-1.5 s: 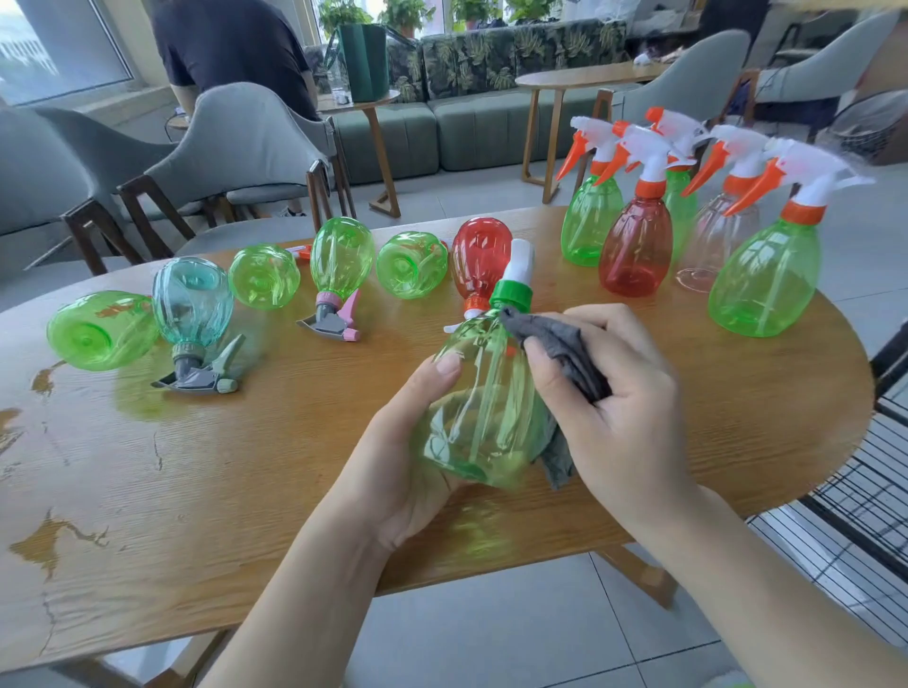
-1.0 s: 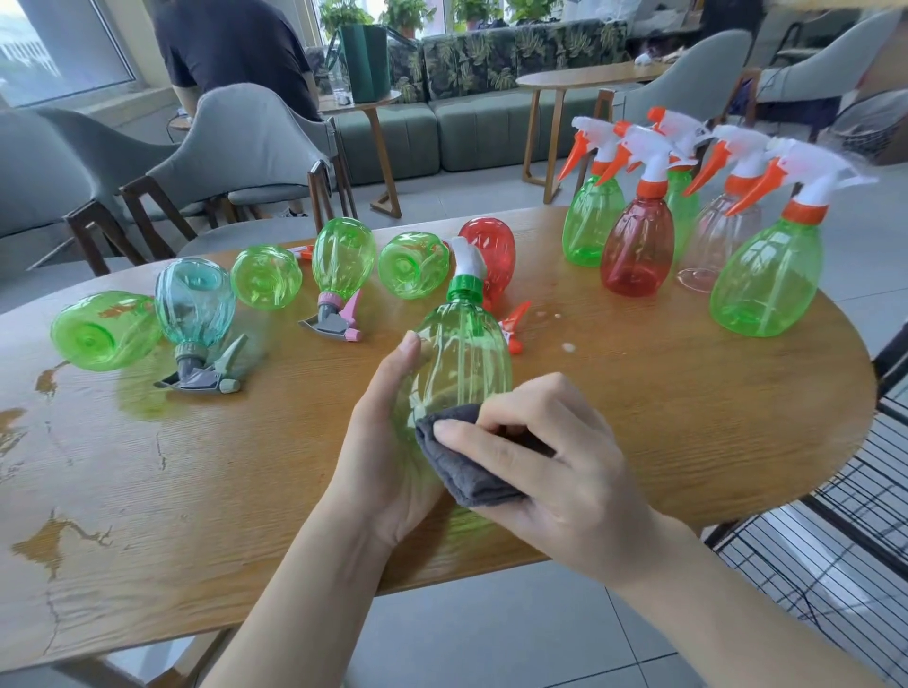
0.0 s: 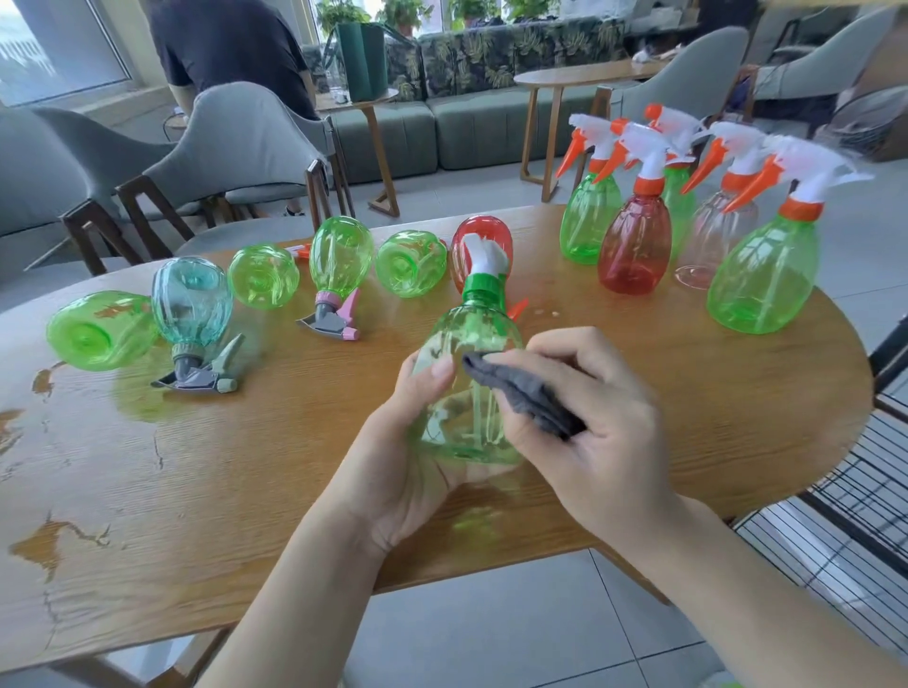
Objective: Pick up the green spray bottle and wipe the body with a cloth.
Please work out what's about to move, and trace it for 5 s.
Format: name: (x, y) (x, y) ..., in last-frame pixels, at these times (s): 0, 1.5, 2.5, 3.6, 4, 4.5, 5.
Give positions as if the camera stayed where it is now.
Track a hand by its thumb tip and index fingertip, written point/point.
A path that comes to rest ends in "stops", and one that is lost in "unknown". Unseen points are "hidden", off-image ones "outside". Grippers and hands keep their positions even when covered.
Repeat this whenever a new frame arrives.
green spray bottle with green trigger: (468, 376) (492, 382) (483, 386) (489, 388) (482, 386) (458, 375) (488, 386)
dark gray cloth: (525, 394) (566, 360) (564, 367) (567, 356) (547, 369) (461, 462) (557, 351)
left hand: (475, 369)/(486, 350) (480, 363)/(502, 352) (468, 360)/(505, 345) (467, 364)/(503, 358) (474, 360)/(496, 353) (425, 339)/(496, 375) (465, 355)/(501, 347)
right hand: (515, 378)/(502, 350) (544, 341)/(534, 318) (543, 346)/(533, 326) (548, 326)/(537, 323) (542, 355)/(527, 320) (448, 447)/(450, 405) (546, 330)/(532, 326)

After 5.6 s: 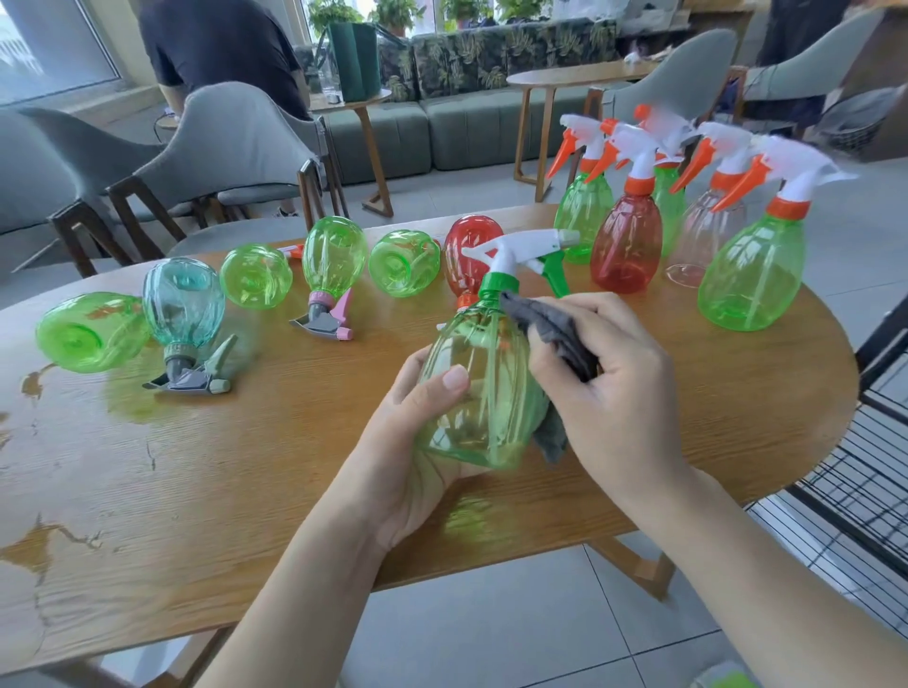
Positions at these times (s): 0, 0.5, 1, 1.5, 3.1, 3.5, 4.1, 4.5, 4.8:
green spray bottle with green trigger: (482, 373) (453, 358) (470, 370) (448, 359) (415, 354) (409, 343) (410, 346) (447, 366) (470, 369)
dark gray cloth: (556, 355) (464, 434) (538, 355) (467, 424) (458, 386) (483, 428) (499, 419) (585, 340) (599, 318)
left hand: (481, 382)/(484, 346) (431, 333)/(475, 347) (455, 360)/(464, 334) (400, 329)/(485, 351) (395, 311)/(451, 307) (368, 305)/(414, 299) (376, 318)/(442, 308) (472, 351)/(410, 319) (505, 395)/(468, 298)
right hand: (543, 334)/(530, 303) (462, 411)/(456, 377) (542, 340)/(525, 298) (477, 408)/(464, 373) (461, 379)/(469, 340) (475, 400)/(476, 382) (492, 393)/(481, 368) (582, 293)/(583, 272) (601, 279)/(596, 252)

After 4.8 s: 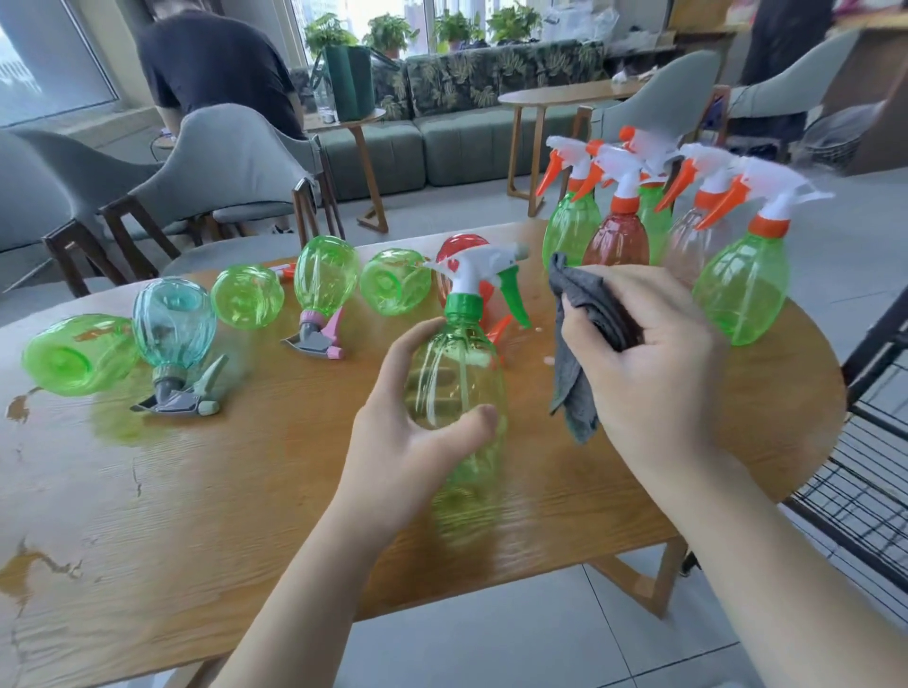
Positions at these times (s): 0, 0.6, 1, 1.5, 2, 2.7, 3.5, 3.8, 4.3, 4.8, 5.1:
green spray bottle with green trigger: (457, 390) (497, 399) (502, 397) (499, 398) (488, 394) (490, 393) (476, 391) (460, 389) (465, 393) (447, 386) (482, 396)
dark gray cloth: (585, 338) (539, 309) (558, 308) (585, 336) (599, 338) (579, 341) (554, 336) (581, 354) (538, 361) (542, 375) (588, 303)
left hand: (492, 416)/(455, 319) (544, 467)/(513, 336) (543, 474)/(519, 342) (537, 468)/(515, 346) (525, 461)/(499, 346) (534, 459)/(499, 341) (519, 451)/(483, 339) (510, 442)/(467, 333) (507, 448)/(472, 344) (491, 444)/(453, 331) (503, 475)/(487, 338)
right hand: (585, 299)/(580, 273) (539, 308)/(537, 272) (551, 299)/(548, 268) (595, 297)/(601, 273) (618, 286)/(627, 279) (589, 308)/(595, 282) (552, 333)/(551, 305) (579, 309)/(576, 305) (549, 324)/(525, 303) (563, 335)/(546, 308) (598, 285)/(576, 252)

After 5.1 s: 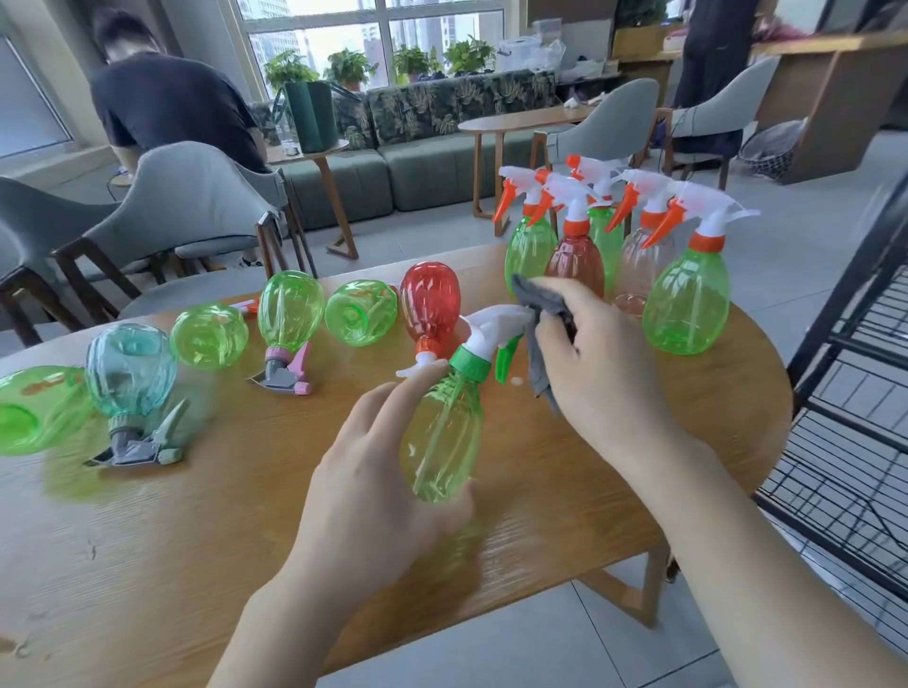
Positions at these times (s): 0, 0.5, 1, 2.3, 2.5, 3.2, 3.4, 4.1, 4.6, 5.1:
green spray bottle with green trigger: (445, 426) (447, 430) (448, 425) (467, 412) (469, 416) (468, 412) (482, 418) (499, 457) (483, 418) (477, 417)
dark gray cloth: (543, 326) (500, 337) (502, 411) (506, 400) (506, 382) (525, 425) (533, 346) (461, 350) (513, 347) (533, 385)
left hand: (471, 503)/(447, 367) (467, 509)/(450, 371) (475, 494)/(448, 362) (504, 464)/(424, 358) (513, 459)/(426, 356) (497, 466)/(433, 361) (513, 469)/(450, 355) (518, 487)/(457, 403) (508, 470)/(447, 359) (508, 471)/(448, 360)
right hand: (551, 309)/(529, 278) (498, 331)/(478, 297) (492, 366)/(479, 380) (487, 353)/(490, 368) (486, 358)/(491, 372) (502, 360)/(498, 352) (530, 302)/(531, 282) (446, 345)/(438, 327) (503, 336)/(500, 310) (523, 347)/(519, 326)

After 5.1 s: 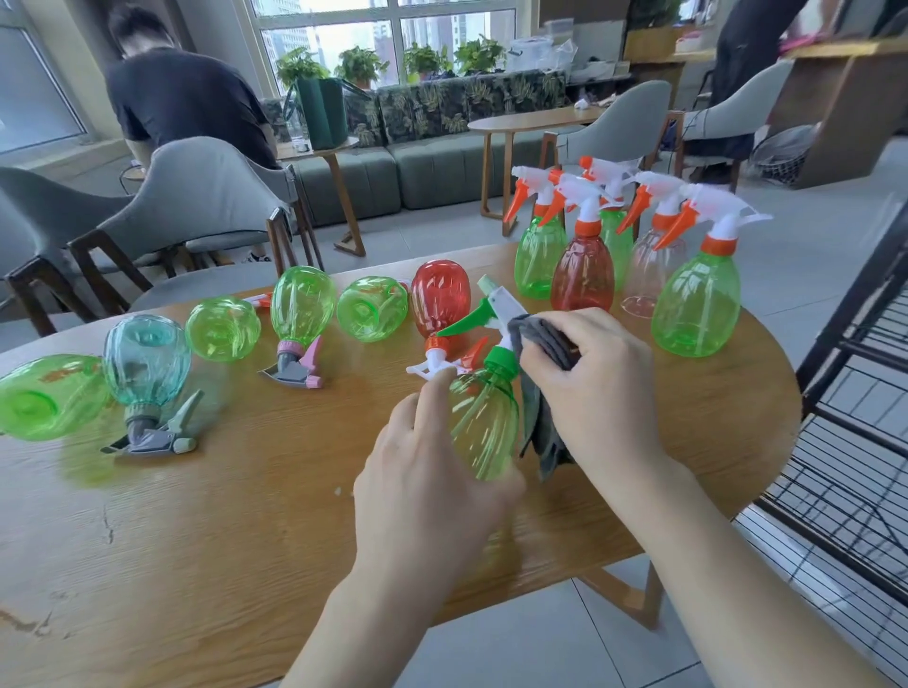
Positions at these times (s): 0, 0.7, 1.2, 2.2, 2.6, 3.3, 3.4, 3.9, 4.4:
green spray bottle with green trigger: (485, 414) (529, 376) (577, 323) (613, 315) stops
green spray bottle with orange trigger: (51, 397) (51, 397) (51, 397) (51, 397) (51, 397) outside outside (321, 389) (457, 388)
dark gray cloth: (543, 383) (623, 406) (687, 414) (406, 510) (151, 537) (155, 505) (163, 508) (396, 499) (523, 450)
left hand: (518, 466)/(461, 356) (597, 413)/(514, 328) (650, 356)/(571, 296) (283, 445)/(232, 410) (94, 440)/(35, 392) (6, 386)/outside outside (366, 453)/(231, 385) (484, 427)/(449, 377)
right hand: (534, 345)/(531, 324) (662, 346)/(643, 361) (703, 353)/(706, 354) (382, 441)/(401, 442) (128, 476)/(129, 480) (132, 456)/(111, 452) (144, 460)/(115, 452) (330, 397)/(347, 401) (486, 398)/(486, 366)

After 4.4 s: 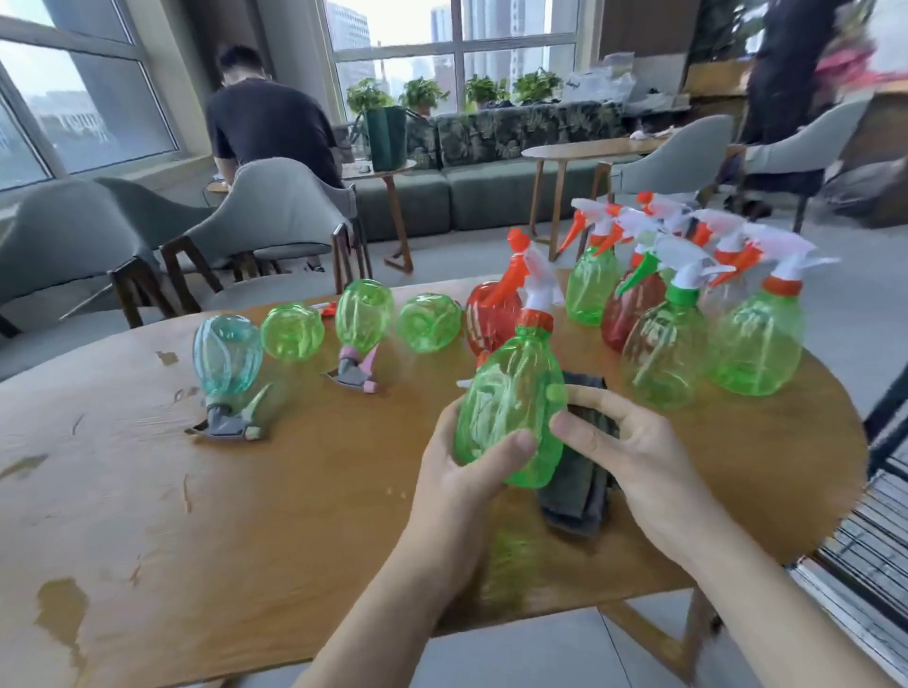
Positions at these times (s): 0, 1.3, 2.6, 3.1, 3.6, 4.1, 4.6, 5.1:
green spray bottle with orange trigger: (512, 404) (501, 434) (479, 432) (475, 429) (492, 441) (478, 425) (495, 442) (483, 425)
dark gray cloth: (576, 468) (552, 387) (509, 458) (494, 488) (552, 444) (492, 500) (555, 421) (504, 474)
left hand: (540, 442)/(505, 393) (502, 426)/(494, 372) (463, 395)/(473, 391) (459, 396)/(506, 418) (501, 436)/(499, 400) (456, 402)/(514, 441) (480, 417)/(510, 401) (471, 404)/(520, 434)
right hand: (546, 415)/(543, 386) (543, 373)/(521, 351) (515, 455)/(496, 410) (490, 466)/(477, 431) (552, 429)/(521, 389) (483, 485)/(469, 449) (553, 416)/(528, 375) (506, 460)/(485, 425)

